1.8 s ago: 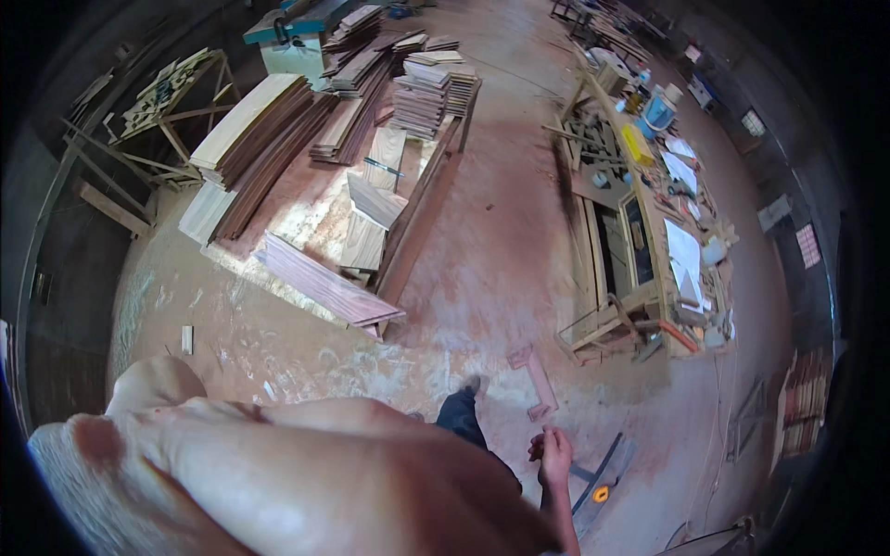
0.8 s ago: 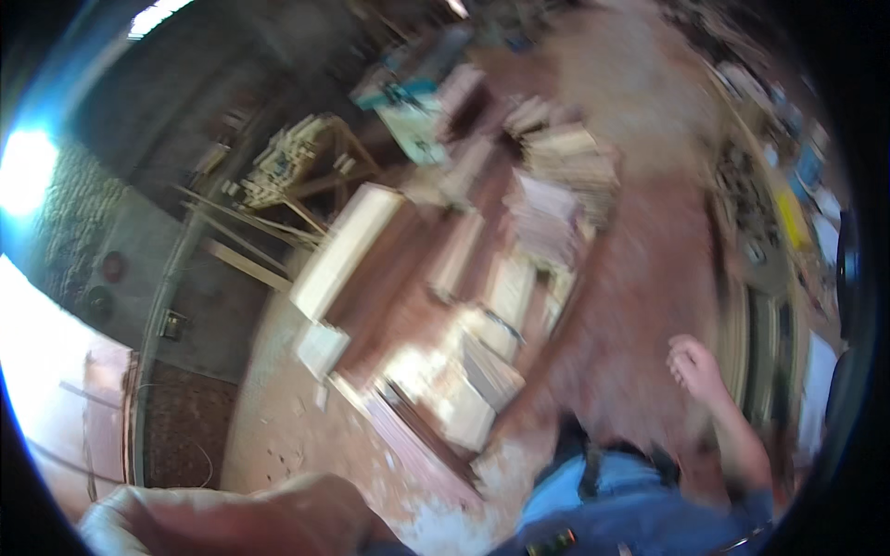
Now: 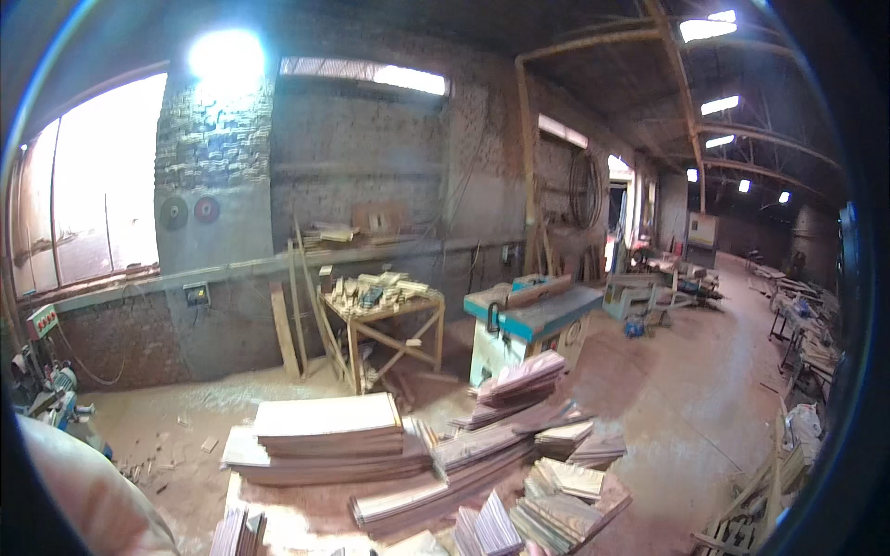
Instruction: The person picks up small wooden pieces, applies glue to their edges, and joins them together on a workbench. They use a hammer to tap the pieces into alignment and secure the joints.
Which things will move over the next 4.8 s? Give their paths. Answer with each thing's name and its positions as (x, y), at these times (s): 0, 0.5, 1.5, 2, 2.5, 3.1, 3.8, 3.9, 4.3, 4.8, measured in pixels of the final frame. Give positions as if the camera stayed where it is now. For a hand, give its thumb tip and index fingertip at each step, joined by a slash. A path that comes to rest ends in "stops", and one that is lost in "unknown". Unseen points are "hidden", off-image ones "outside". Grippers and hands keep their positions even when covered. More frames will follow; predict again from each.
small angle-cut wooden piece: (496, 525) (496, 525) (540, 514) (537, 513) (530, 522) outside outside outside outside outside
small angle-cut wooden piece: hidden hidden (484, 530) (488, 529) (479, 538) outside hidden hidden hidden hidden
left hand: (192, 497)/(202, 463) outside/(273, 539) outside (489, 549)/(473, 543) outside outside unknown
right hand: outside/(520, 540) outside/(505, 525) (569, 524)/(551, 520) (569, 523)/(542, 524) (567, 533)/(527, 536) outside outside outside outside outside

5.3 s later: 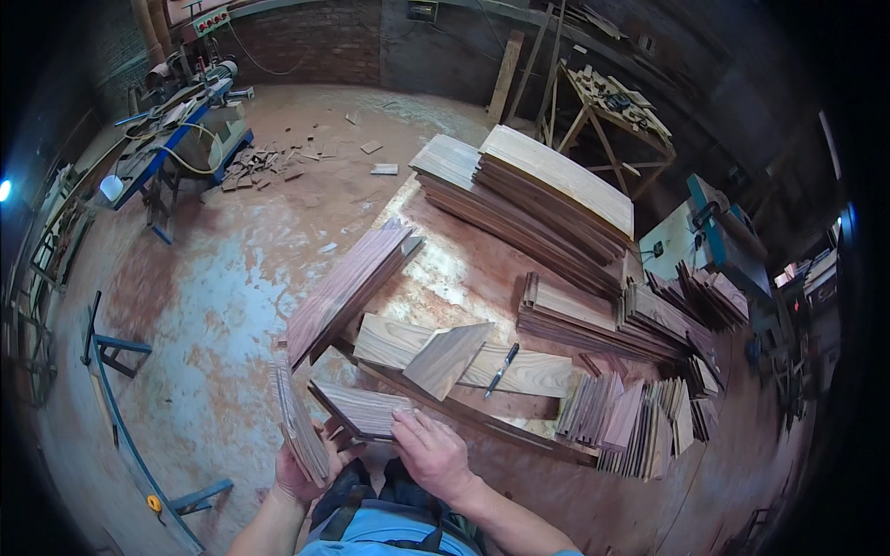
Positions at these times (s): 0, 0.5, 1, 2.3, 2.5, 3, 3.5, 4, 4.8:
small angle-cut wooden piece: (364, 413) (377, 405) (429, 432) (484, 448) (518, 421) (543, 369) stops
small angle-cut wooden piece: (300, 427) (329, 399) (348, 413) (449, 434) (401, 430) (407, 425) (430, 415) (420, 418) (437, 416)
left hand: (286, 428)/(322, 421) (303, 397)/(348, 388) (333, 404)/(372, 420) (424, 445)/(420, 434) (374, 436)/(378, 422) (375, 430)/(382, 418) (402, 432)/(407, 410) (389, 430)/(395, 408) (406, 431)/(412, 415)
right hand: (401, 444)/(397, 424) (400, 461)/(400, 444) (446, 448)/(437, 434) (494, 448)/(489, 443) (532, 411)/(527, 412) (531, 375)/(540, 367) (591, 439)/(625, 426) (585, 432)/(624, 421) (628, 461)/(588, 426)

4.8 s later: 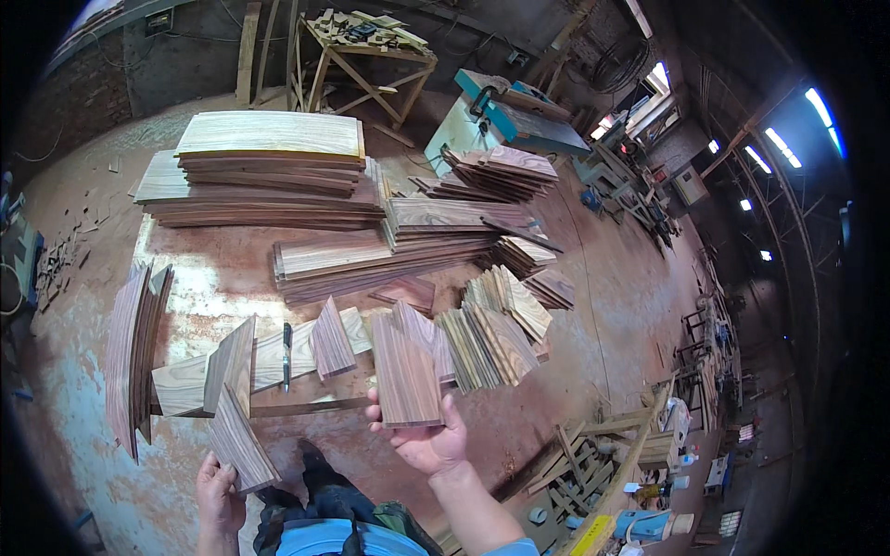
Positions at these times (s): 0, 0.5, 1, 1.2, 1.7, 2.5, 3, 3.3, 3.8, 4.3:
small angle-cut wooden piece: (239, 442) (239, 450) (249, 456) (249, 457) (248, 460) (243, 457) (242, 456) (240, 453) (260, 461) (265, 448)
small angle-cut wooden piece: (407, 373) (347, 405) (317, 423) (308, 420) (307, 424) (301, 421) (289, 429) (274, 437) (281, 441) (290, 436)
left hand: (231, 467)/(231, 448) (229, 476)/(226, 455) (241, 480)/(236, 454) (242, 482)/(238, 454) (241, 486)/(237, 456) (236, 484)/(233, 454) (233, 479)/(229, 449) (229, 470)/(228, 452) (248, 481)/(248, 455) (252, 471)/(255, 451)
right hand: (456, 396)/(391, 376) (392, 413)/(337, 409) (341, 455)/(323, 423) (334, 464)/(323, 426) (339, 449)/(315, 425) (334, 443)/(308, 422) (318, 450)/(297, 426) (301, 454)/(276, 438) (307, 451)/(283, 439) (302, 453)/(284, 435)

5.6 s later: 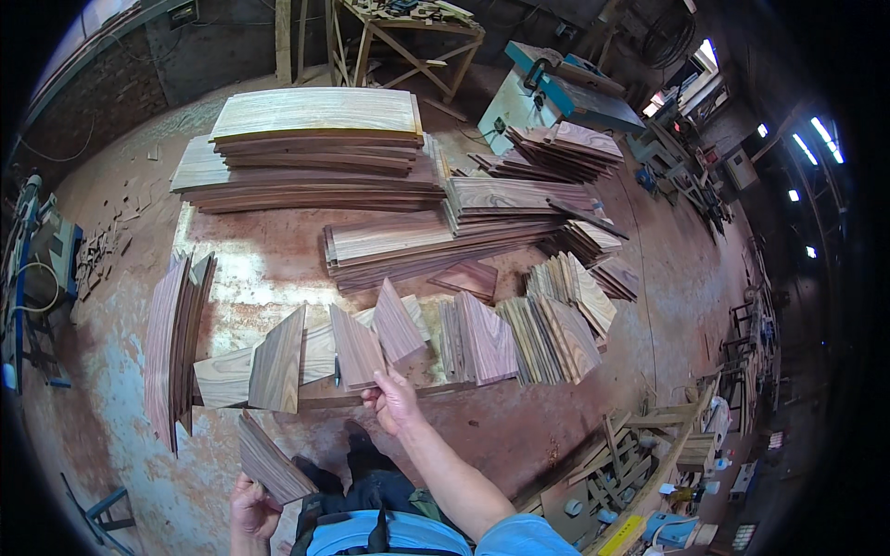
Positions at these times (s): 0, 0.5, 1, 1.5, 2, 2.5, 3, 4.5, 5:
small angle-cut wooden piece: (271, 461) (278, 461) (292, 452) (272, 453) (178, 478) (170, 519) (138, 529) (277, 458) (262, 460)
small angle-cut wooden piece: (489, 341) (489, 341) (485, 334) (335, 413) (175, 520) outside outside (252, 488) (237, 488)
small angle-cut wooden piece: hidden hidden hidden (482, 336) (482, 336) hidden hidden (501, 323) (515, 320)
black marker pen: (337, 367) (341, 348) stops
left hand: (257, 488)/(259, 468) (266, 481)/(266, 462) (278, 474)/(280, 451) (264, 484)/(238, 451) (193, 521)/(182, 500) outside/(171, 546) outside (255, 501)/(246, 471) (239, 501)/(232, 474)
right hand: (377, 370)/(371, 367) (395, 359)/(392, 362) (467, 368)/(509, 339) (345, 449)/(367, 397) (214, 540)/(180, 498) (184, 537)/(186, 534) (135, 527)/(137, 523) (477, 356)/(524, 331) (497, 358)/(540, 329)

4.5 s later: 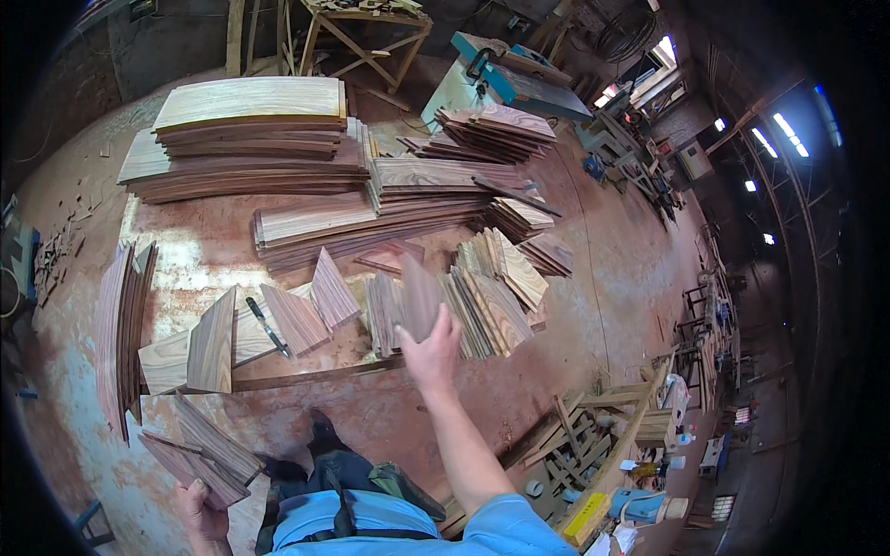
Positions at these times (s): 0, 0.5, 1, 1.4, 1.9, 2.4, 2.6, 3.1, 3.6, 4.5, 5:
small angle-cut wooden piece: (216, 439) (204, 444) (188, 439) (161, 471) hidden hidden hidden hidden hidden hidden hidden
small angle-cut wooden piece: (193, 470) (185, 474) (187, 480) (179, 493) (111, 538) hidden hidden hidden hidden hidden hidden
small angle-cut wooden piece: (421, 296) (436, 293) (396, 306) (396, 306) hidden hidden hidden hidden hidden hidden hidden
left hand: (198, 483)/(189, 455) (185, 486)/(179, 461) (191, 489)/(180, 465) (171, 515)/(154, 484) unknown
right hand: (401, 331)/(448, 304) (422, 333)/(465, 303) (387, 338)/(430, 300) (190, 469)/(180, 450) (94, 524)/(86, 514) unknown

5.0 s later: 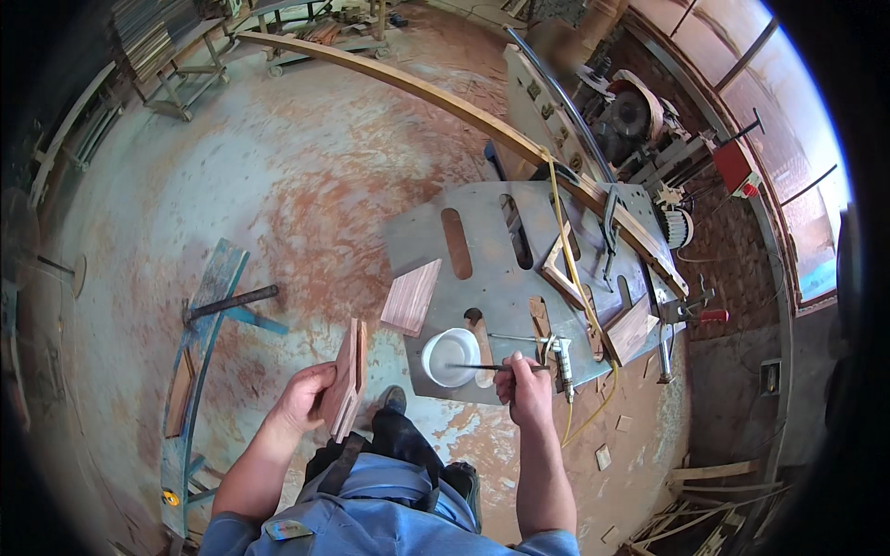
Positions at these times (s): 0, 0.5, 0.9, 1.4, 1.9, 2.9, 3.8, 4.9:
small angle-cut wooden piece: (346, 379) (316, 416) (300, 423) (291, 421) (290, 422) (287, 419) (291, 423) (282, 414)
thin dark glue applicator stick: (495, 367) (411, 397) (356, 398) (336, 413) (346, 410) (334, 424) (377, 391) (339, 435)
left hand: (332, 370)/(352, 366) (303, 402)/(318, 401) (288, 408)/(300, 405) (279, 407)/(291, 405) (280, 409)/(293, 408) (279, 410)/(294, 414) (282, 414)/(294, 420) (275, 405)/(285, 412)
right hand: (516, 353)/(505, 365) (431, 384)/(426, 390) (362, 386)/(366, 397) (345, 428)/(335, 414) (353, 421)/(352, 414) (364, 427)/(350, 426) (396, 397)/(383, 396) (371, 445)/(357, 437)

